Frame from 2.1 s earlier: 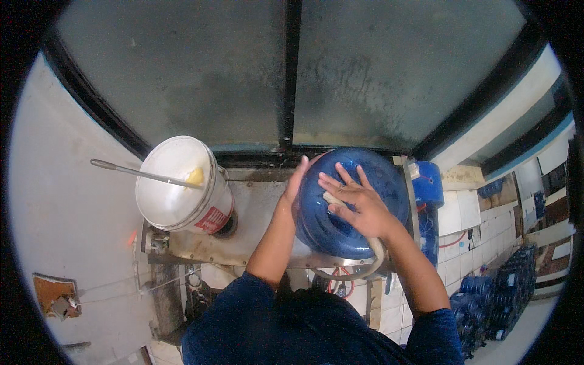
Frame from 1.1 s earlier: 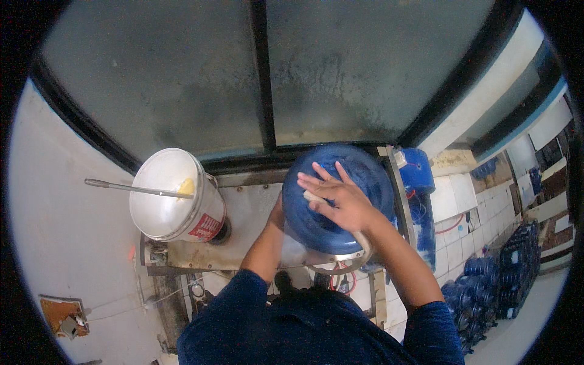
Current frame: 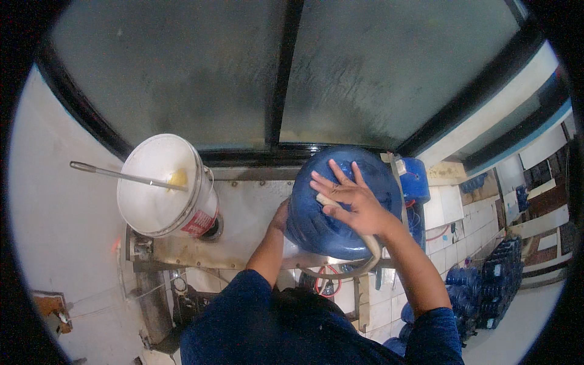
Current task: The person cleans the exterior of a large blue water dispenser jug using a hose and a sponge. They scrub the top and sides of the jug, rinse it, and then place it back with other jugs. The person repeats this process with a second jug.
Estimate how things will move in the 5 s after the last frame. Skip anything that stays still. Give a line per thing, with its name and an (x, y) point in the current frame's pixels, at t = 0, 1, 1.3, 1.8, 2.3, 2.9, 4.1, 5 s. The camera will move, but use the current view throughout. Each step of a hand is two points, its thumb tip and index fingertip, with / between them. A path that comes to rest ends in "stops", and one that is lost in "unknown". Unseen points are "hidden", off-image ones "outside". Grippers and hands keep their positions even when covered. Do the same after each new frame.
left hand: (292, 193)/(304, 193) (289, 195)/(302, 192) (300, 175)/(319, 173) (313, 150)/(330, 149) (301, 176)/(317, 178) (286, 201)/(297, 198) (281, 203)/(298, 188) (282, 177)/(298, 175)
right hand: (325, 212)/(313, 186) (325, 207)/(314, 180) (329, 201)/(319, 172) (326, 205)/(314, 178) (328, 211)/(316, 183) (317, 209)/(305, 183) (326, 210)/(310, 186) (324, 211)/(308, 187)

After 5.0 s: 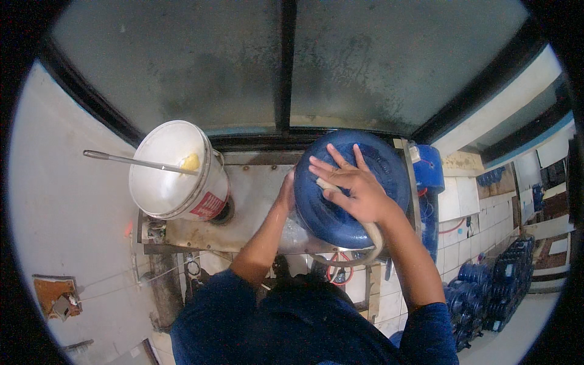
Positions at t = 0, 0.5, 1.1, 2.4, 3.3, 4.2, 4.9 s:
left hand: (291, 161)/(309, 158) (298, 177)/(316, 180) (295, 177)/(312, 178) (293, 193)/(304, 180) (322, 130)/(335, 121) (299, 190)/(308, 186) (305, 163)/(324, 162)
right hand: (330, 194)/(313, 169) (331, 196)/(315, 171) (331, 185)/(318, 158) (332, 186)/(315, 163) (332, 184)/(317, 157) (326, 188)/(312, 158) (318, 197)/(305, 173)

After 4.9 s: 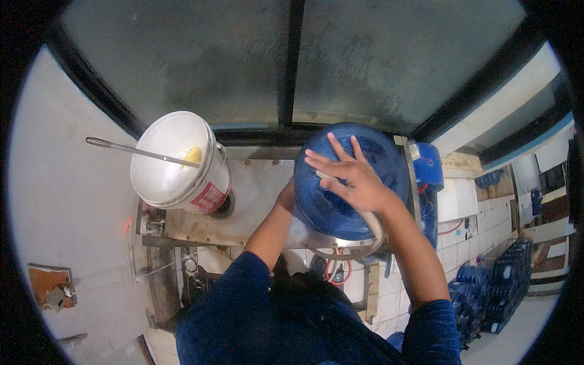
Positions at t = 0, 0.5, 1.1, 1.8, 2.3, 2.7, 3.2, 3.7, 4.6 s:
beige rubber hose: (374, 225) (373, 225) (373, 224) (373, 223) (375, 230) (361, 230) (370, 227) stops
left hand: (306, 158)/(325, 158) (302, 181)/(306, 174) (298, 180)/(306, 174) (322, 122)/(344, 122) unknown

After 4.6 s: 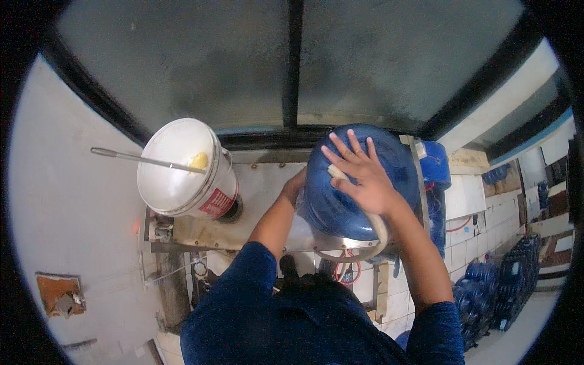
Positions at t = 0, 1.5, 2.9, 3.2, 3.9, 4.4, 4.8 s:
left hand: (321, 151)/(339, 153) (320, 129)/(332, 123) (301, 166)/(320, 159) (292, 141)/(318, 126) (304, 171)/(316, 170) (304, 179)/(314, 177) (309, 188)/(318, 183)
right hand: (334, 184)/(326, 149) (335, 189)/(321, 154) (336, 189)/(322, 157) (337, 189)/(321, 156) (333, 186)/(319, 153) (328, 194)/(311, 163) (326, 184)/(312, 153)

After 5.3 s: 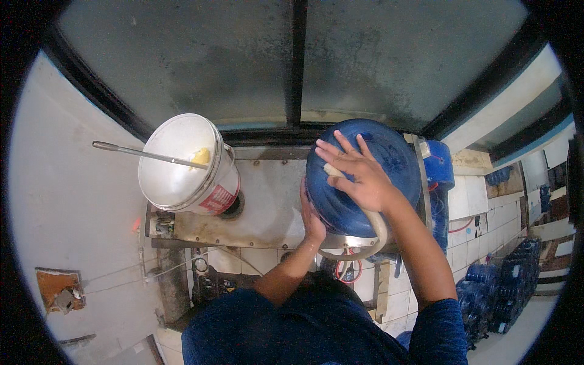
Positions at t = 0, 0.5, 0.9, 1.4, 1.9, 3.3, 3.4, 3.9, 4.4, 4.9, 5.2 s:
large blue water jug: (363, 178) (363, 178) (363, 180) (363, 179) (359, 177) (372, 187) (366, 183) stops
beige rubber hose: (378, 224) (376, 224) (376, 223) (376, 222) (373, 222) (370, 244) (372, 242) (379, 240) (389, 241) (397, 208) (413, 204)
left hand: (305, 194)/(307, 180) (301, 153)/(328, 153) (317, 133)/(335, 124) (320, 147)/(338, 152) (307, 188)/(312, 184) (315, 166)/(319, 141) (308, 170)/(316, 155) (336, 257)/(341, 254) (356, 267)/(349, 269) (378, 241)/(375, 251) (403, 198)/(404, 214)

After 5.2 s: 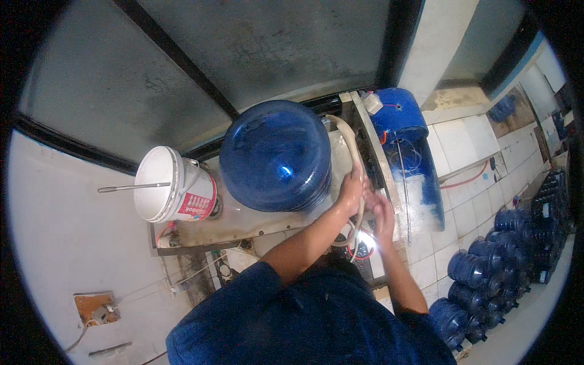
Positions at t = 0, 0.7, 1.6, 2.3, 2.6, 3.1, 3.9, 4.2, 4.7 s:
large blue water jug: (276, 157) (276, 157) (276, 157) (271, 158) (276, 157) (275, 160) (322, 134) (335, 156) (365, 220)
beige rubber hose: (357, 165) (368, 146) (348, 149) (346, 207) stops
left hand: (354, 161)/(363, 178) (371, 177)/(369, 162) (278, 156)/(261, 132) (244, 125)/(227, 112) (245, 127)/(227, 117) (228, 127)/(236, 126) (253, 148)/(269, 142) (268, 153)/(287, 152) (296, 191)/(315, 193)
right hand: (376, 207)/(376, 194) (377, 183)/(378, 161) (331, 112)/(335, 109) (300, 132)/(307, 104) (306, 131)/(312, 104) (315, 126)/(313, 109) (362, 171)/(355, 166) (366, 194)/(355, 188) (389, 234)/(379, 227)

